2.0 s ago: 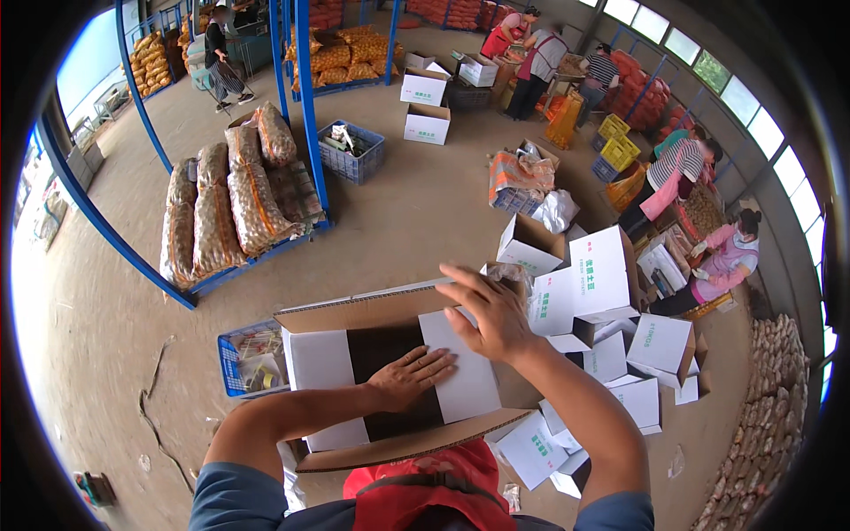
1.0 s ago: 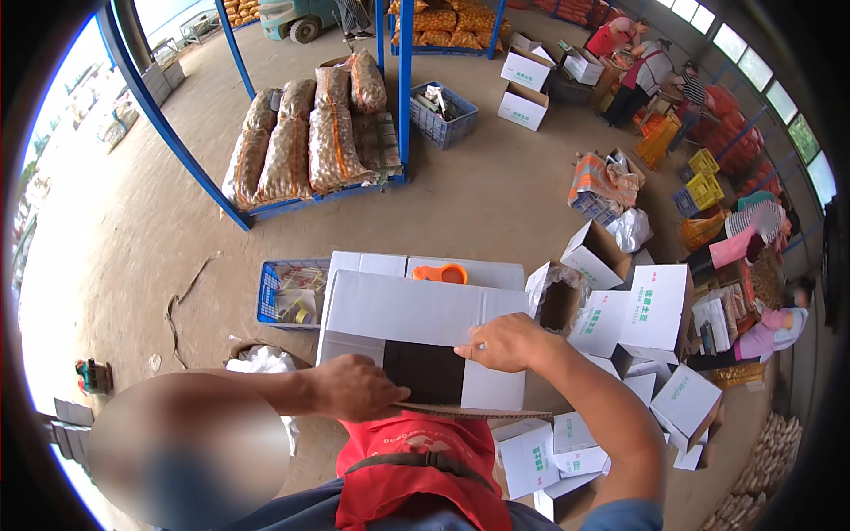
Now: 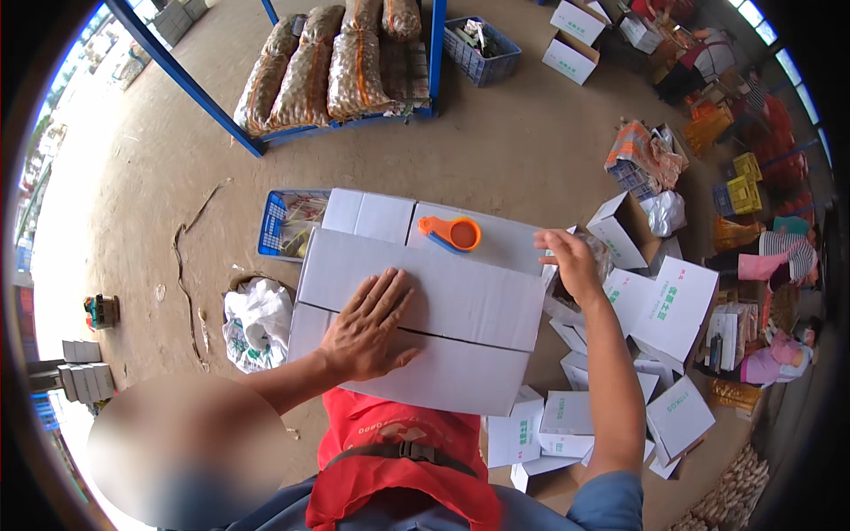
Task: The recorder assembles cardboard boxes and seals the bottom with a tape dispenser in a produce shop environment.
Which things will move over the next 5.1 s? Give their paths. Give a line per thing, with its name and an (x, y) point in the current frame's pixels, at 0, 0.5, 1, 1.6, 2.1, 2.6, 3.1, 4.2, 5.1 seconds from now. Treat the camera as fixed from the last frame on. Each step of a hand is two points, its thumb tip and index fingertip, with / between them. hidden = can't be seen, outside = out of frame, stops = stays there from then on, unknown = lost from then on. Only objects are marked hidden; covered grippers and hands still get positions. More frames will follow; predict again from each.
white cardboard potato box: (416, 327) (424, 328) (425, 327) (421, 313) (418, 310) stops
orange and blue tape dispenser: (450, 234) (445, 239) (444, 168) (457, 347) (470, 364) (463, 365) (459, 380) (365, 359) (346, 374)
left hand: (414, 353)/(407, 289) (425, 351)/(424, 299) (419, 340)/(420, 296) (412, 337)/(415, 286) (410, 333)/(412, 284) (411, 329)/(416, 282) (366, 343)/(371, 307) (360, 329)/(385, 325) (373, 330)/(373, 346)
right hand: (550, 234)/(535, 235) (456, 267)/(470, 252) (492, 170)/(477, 180) (472, 370)/(462, 357) (463, 379)/(453, 353) (468, 371)/(457, 363) (502, 360)/(471, 374) (449, 335)/(440, 343) (431, 360)/(430, 348)

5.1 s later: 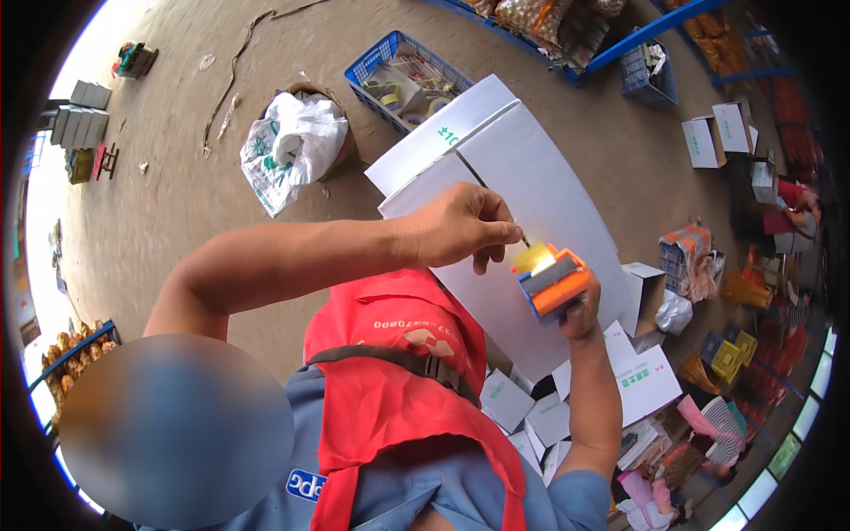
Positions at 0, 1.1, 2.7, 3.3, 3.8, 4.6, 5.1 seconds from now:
white cardboard potato box: (511, 228) (511, 228) (519, 253) (519, 240) (512, 243) (503, 249) (505, 247)
orange and blue tape dispenser: (551, 281) (551, 258) (515, 256) (581, 319) (578, 316) (595, 360) (579, 353)
left hand: (524, 236)/(503, 249) (427, 122)/(419, 134) (440, 224)/(474, 187) (444, 212)/(480, 178) unknown
right hand: (574, 305)/(538, 283) (583, 268)/(546, 283) (532, 262)/(511, 238) (589, 323)/(585, 347) (584, 317)/(589, 349) (605, 370)/(595, 380) (587, 364)/(573, 359)

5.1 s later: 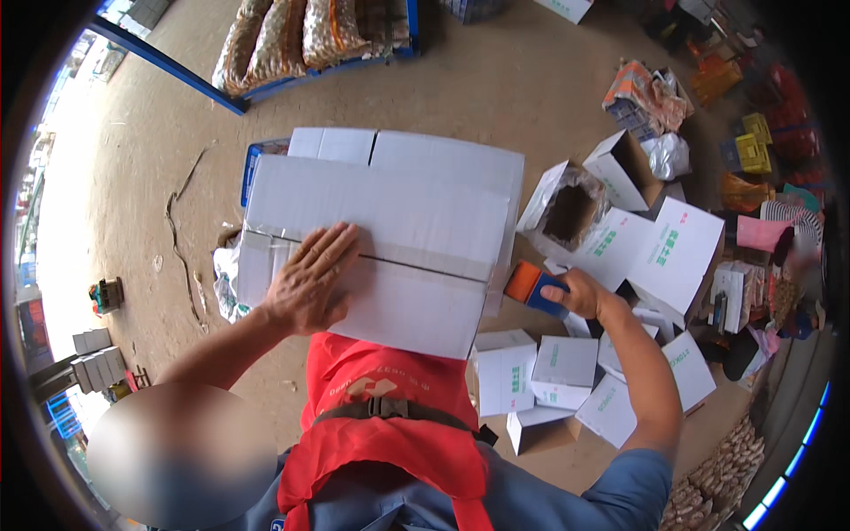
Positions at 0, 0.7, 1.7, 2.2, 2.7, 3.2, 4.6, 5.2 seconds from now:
white cardboard potato box: (375, 256) (390, 242) (359, 214) (418, 347) (530, 427) stops
orange and blue tape dispenser: (537, 288) (517, 273) (518, 294) (552, 474) (541, 530) (490, 442) (518, 389) (480, 188)
white cardboard potato box: (405, 153) (405, 153) (405, 153) (405, 153) (405, 153) (405, 153) (402, 232) (350, 315)
left hand: (341, 301)/(353, 242) (363, 296)/(369, 241) (290, 233)/(329, 229) (477, 352)/(484, 354) (554, 402)/(549, 401) (388, 339)/(385, 336) (385, 307)/(404, 283) (307, 366)/(333, 359)
right hand: (543, 296)/(546, 296) (504, 292)/(533, 293) (498, 307)/(490, 317) (533, 469)/(517, 460) (542, 530)/(536, 520) (499, 445)/(496, 434) (521, 395)/(509, 386) (476, 206)/(489, 206)

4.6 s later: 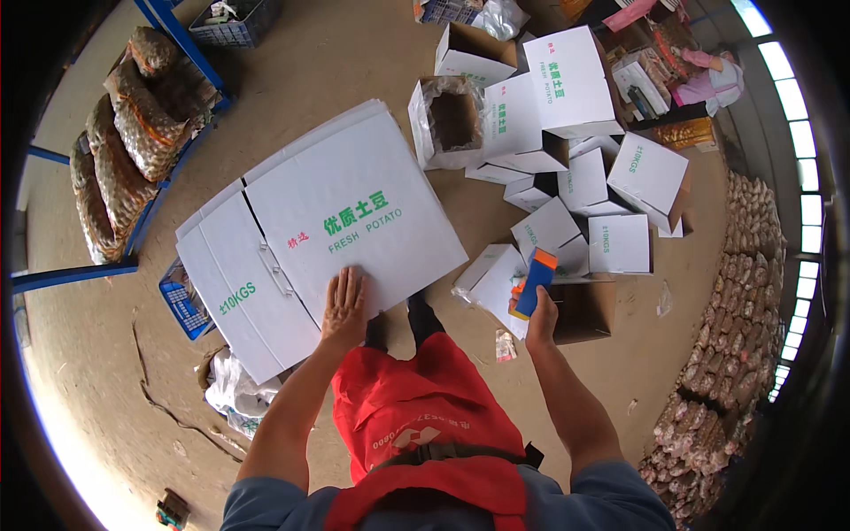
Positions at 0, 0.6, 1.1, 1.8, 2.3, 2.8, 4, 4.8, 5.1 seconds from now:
orange and blue tape dispenser: (534, 283) (357, 144) (335, 160) stops
white cardboard potato box: (325, 239) (339, 343) (328, 269) (331, 257) (312, 233) (319, 207) (339, 255) (319, 266) (331, 273)
left hand: (363, 311)/(361, 278) (328, 418)/(342, 391) (312, 320)/(320, 282) (332, 411)/(322, 385) (405, 404)/(397, 364) (205, 422)/(177, 374) (281, 365)/(247, 313) (320, 286)/(340, 243) (323, 282)/(323, 247)
right hand: (540, 286)/(524, 287) (364, 160)/(376, 152) (360, 242)/(358, 245) (364, 219)/(386, 185) (203, 205)/(222, 169) (225, 205)/(237, 175) (357, 260)/(345, 190) (231, 140)/(217, 111) (334, 288)/(332, 245)

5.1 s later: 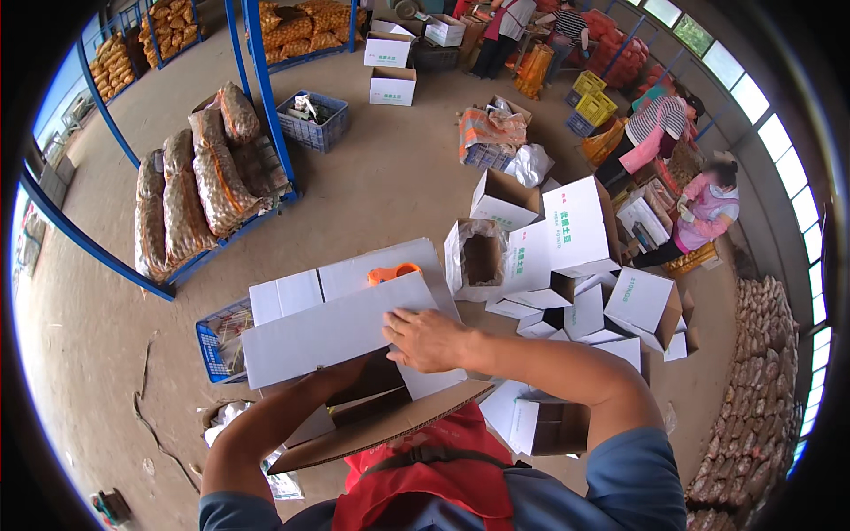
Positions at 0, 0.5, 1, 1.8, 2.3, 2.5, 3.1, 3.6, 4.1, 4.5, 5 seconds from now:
orange and blue tape dispenser: (393, 273) (393, 273) (393, 273) (396, 283) (433, 239) (468, 254) (383, 332) (384, 352) (337, 356) (333, 365) (335, 371)
white cardboard potato box: (361, 365) (362, 355) (357, 356) (356, 363) (354, 362) (358, 359) (355, 358) (350, 358) (343, 362) (331, 363) (331, 363)
left hand: (367, 359)/(373, 334) (355, 452)/(356, 428) (323, 365)/(310, 324) (364, 387)/(334, 347) (357, 381)/(334, 342) (357, 375)/(337, 335) (348, 365)/(332, 329) (319, 399)/(307, 364) (318, 389)/(305, 351) (284, 375)/(300, 363) (304, 378)/(321, 385)
right hand: (390, 353)/(392, 328) (389, 348)/(399, 326) (410, 367)/(396, 332) (395, 290)/(399, 285) (438, 243)/(431, 251) (494, 254)/(471, 256) (404, 328)/(393, 346) (399, 367)/(390, 355) (353, 349)/(359, 353) (358, 365)/(351, 353) (356, 378)/(354, 361)

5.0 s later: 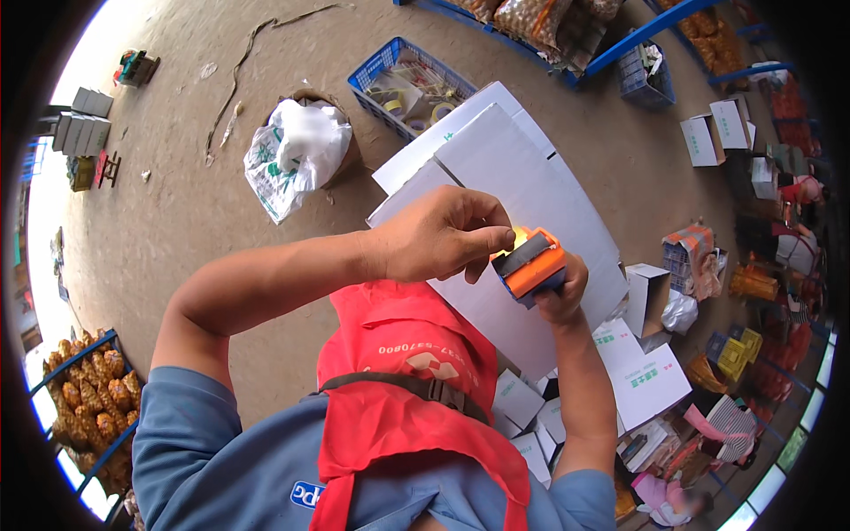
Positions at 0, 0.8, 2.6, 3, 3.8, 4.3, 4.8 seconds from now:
orange and blue tape dispenser: (530, 264) (528, 241) (527, 246) (582, 318) (590, 343) (605, 360) (583, 356)
white cardboard potato box: (511, 226) (511, 226) (508, 240) (513, 246) (513, 261) stops
left hand: (516, 236)/(504, 254) (450, 157)/(441, 172) (444, 230)/(473, 188) (429, 225)/(462, 183) (476, 281)/(514, 239) (477, 280)/(516, 232) (470, 279)/(507, 231)
right hand: (530, 293)/(529, 266) (576, 267)/(529, 250) (544, 268)/(543, 273) (582, 321)/(591, 337) (577, 346)/(586, 354) (599, 369)/(596, 366) (579, 354)/(572, 350)

